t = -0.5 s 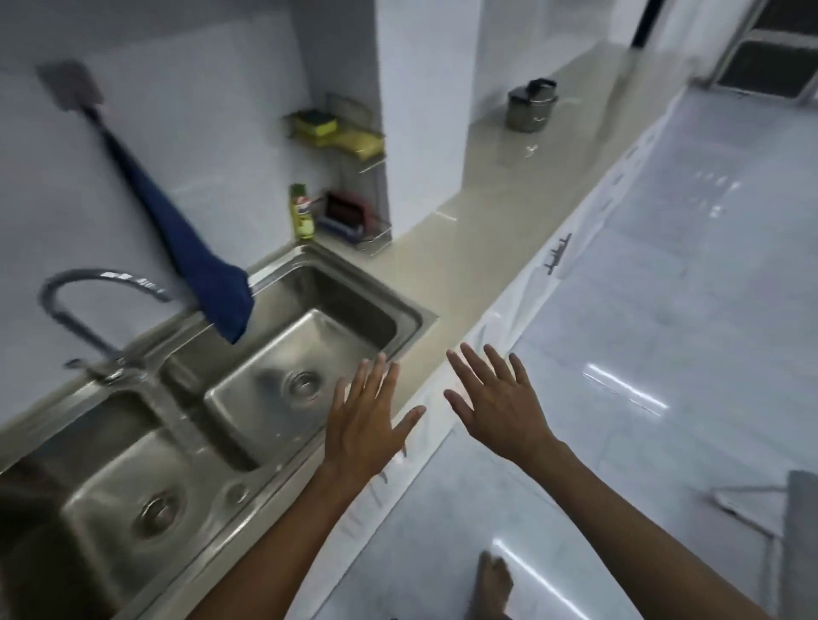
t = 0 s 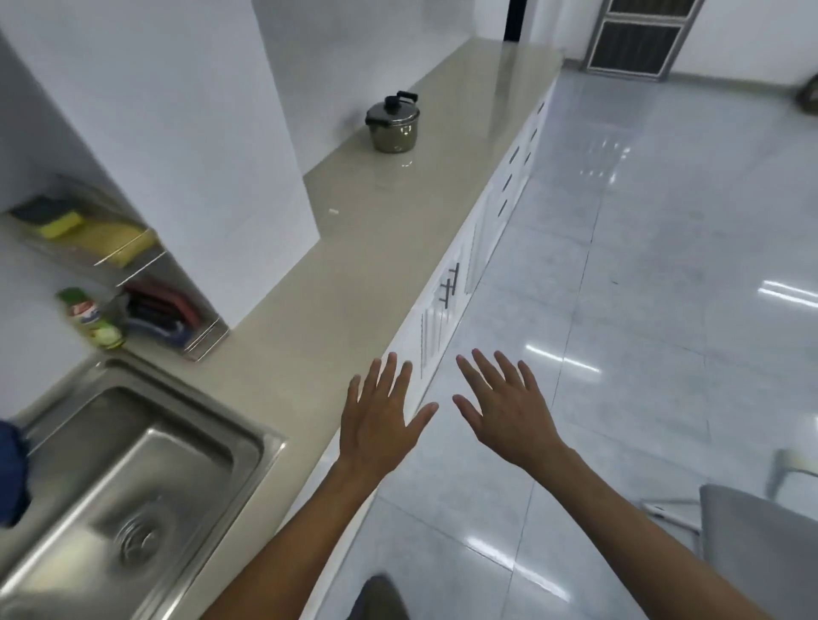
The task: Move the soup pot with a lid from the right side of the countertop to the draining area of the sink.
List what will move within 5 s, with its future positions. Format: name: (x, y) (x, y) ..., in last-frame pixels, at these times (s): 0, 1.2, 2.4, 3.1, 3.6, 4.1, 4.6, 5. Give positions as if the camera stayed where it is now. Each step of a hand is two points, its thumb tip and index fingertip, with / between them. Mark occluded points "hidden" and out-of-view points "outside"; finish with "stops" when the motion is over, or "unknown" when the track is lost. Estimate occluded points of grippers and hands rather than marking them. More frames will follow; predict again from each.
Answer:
stainless steel lidded pot with black handles: (392, 125) (392, 125) (393, 122) (403, 157) (489, 258) (498, 406) outside outside
left hand: (434, 403)/(406, 358) (466, 119)/(441, 119) (383, 116)/(379, 123) (425, 153)/(417, 156) (566, 246)/(556, 236) (606, 433)/(587, 443) outside unknown
right hand: (457, 394)/(463, 362) (476, 119)/(470, 115) (409, 92)/(406, 98) (398, 119)/(391, 125) (446, 215)/(445, 223) (440, 345)/(445, 355) outside outside

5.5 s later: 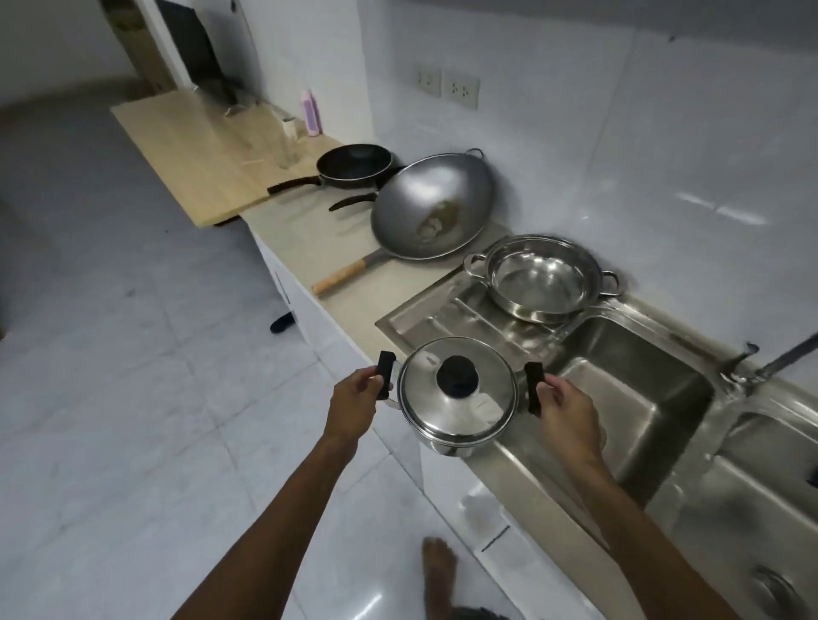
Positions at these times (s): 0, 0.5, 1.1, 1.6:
stainless steel lidded pot with black handles: (456, 395) (455, 314) (456, 304) (454, 306)
left hand: (377, 378)/(386, 372) (403, 287)/(409, 288) (410, 274)/(414, 275) (410, 277)/(412, 280)
right hand: (544, 387)/(540, 378) (526, 329)/(527, 329) (520, 327)/(522, 326) (517, 328)/(521, 327)

